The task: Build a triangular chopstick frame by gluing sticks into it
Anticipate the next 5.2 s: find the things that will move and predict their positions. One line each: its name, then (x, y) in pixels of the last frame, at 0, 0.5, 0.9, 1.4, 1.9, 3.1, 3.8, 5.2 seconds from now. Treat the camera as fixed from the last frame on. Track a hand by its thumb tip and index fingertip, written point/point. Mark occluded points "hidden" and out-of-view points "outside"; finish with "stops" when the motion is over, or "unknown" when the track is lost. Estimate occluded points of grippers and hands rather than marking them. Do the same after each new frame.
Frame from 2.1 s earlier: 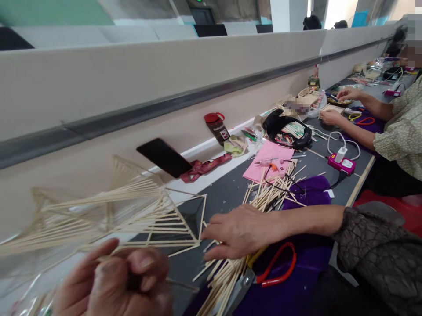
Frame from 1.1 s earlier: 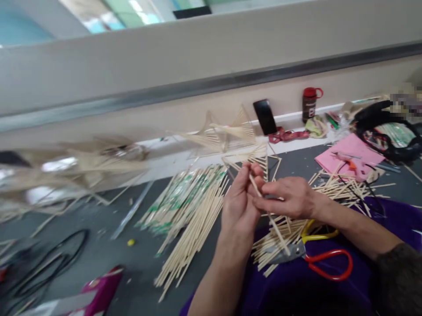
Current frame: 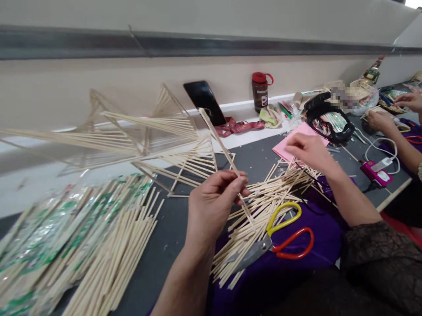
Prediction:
wooden chopstick: (223, 147) (226, 147) (226, 147) (219, 162) (144, 128) (232, 138) (23, 136) (40, 136)
pink hot glue gun: (306, 148) (307, 145) (310, 124) (283, 105) (270, 107) (289, 92) (253, 132) (254, 140)
left hand: (246, 178)/(245, 180) (248, 180)/(247, 179) (249, 180)/(248, 178) (236, 171)/(233, 165) (217, 135)/(212, 125) (258, 151)/(259, 146) (116, 140)/(130, 139) (132, 139)/(146, 138)
right hand: (286, 149)/(288, 151) (310, 148)/(314, 153) (310, 128)/(305, 134) (285, 119)/(277, 116) (269, 134)/(263, 121) (283, 114)/(281, 107) (257, 149)/(252, 157) (254, 158)/(262, 167)

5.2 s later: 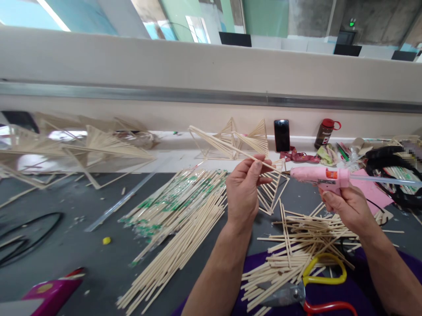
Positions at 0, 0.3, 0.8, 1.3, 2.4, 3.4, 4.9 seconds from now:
wooden chopstick: (235, 149) (236, 150) (237, 150) (302, 172) (306, 178) (288, 157) (290, 164)
pink hot glue gun: (326, 177) (326, 177) (330, 175) (357, 166) (354, 163) (377, 157) (364, 201)
left hand: (263, 159)/(264, 158) (264, 159)/(265, 158) (265, 160)/(264, 157) (305, 192)/(309, 185) (309, 194)/(312, 191) (303, 180)/(301, 174) (289, 195)/(290, 190)
right hand: (322, 193)/(323, 203) (323, 193)/(326, 204) (329, 191)/(330, 199) (356, 181)/(345, 186) (350, 178)/(349, 193) (377, 170)/(372, 177) (293, 178)/(292, 181)

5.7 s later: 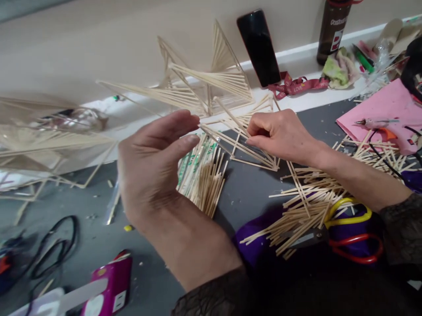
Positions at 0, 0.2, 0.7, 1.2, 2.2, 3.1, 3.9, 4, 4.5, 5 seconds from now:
wooden chopstick: (243, 129) (238, 131) (234, 130) (232, 132) (234, 137) stops
left hand: (207, 140)/(186, 114) (213, 140)/(196, 114) (220, 138)/(199, 110) (223, 136)/(203, 111) (211, 136)/(202, 122) stops
right hand: (251, 138)/(252, 143) (249, 139)/(249, 145) (247, 139)/(248, 145) (244, 138)/(245, 143) (248, 143)/(248, 149) (251, 141)/(244, 146) stops

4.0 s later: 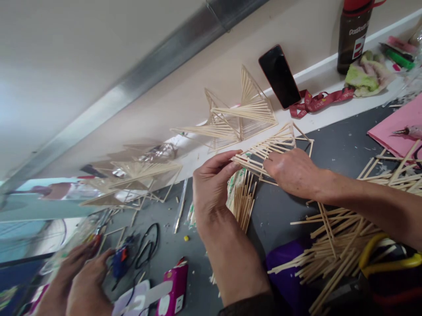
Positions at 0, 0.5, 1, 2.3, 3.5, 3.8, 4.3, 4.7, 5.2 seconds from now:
right hand: (274, 167)/(269, 171) (274, 166)/(269, 171) (275, 165)/(270, 170) (316, 178)/(312, 179) (308, 183)/(309, 186) (306, 183)/(308, 186) stops

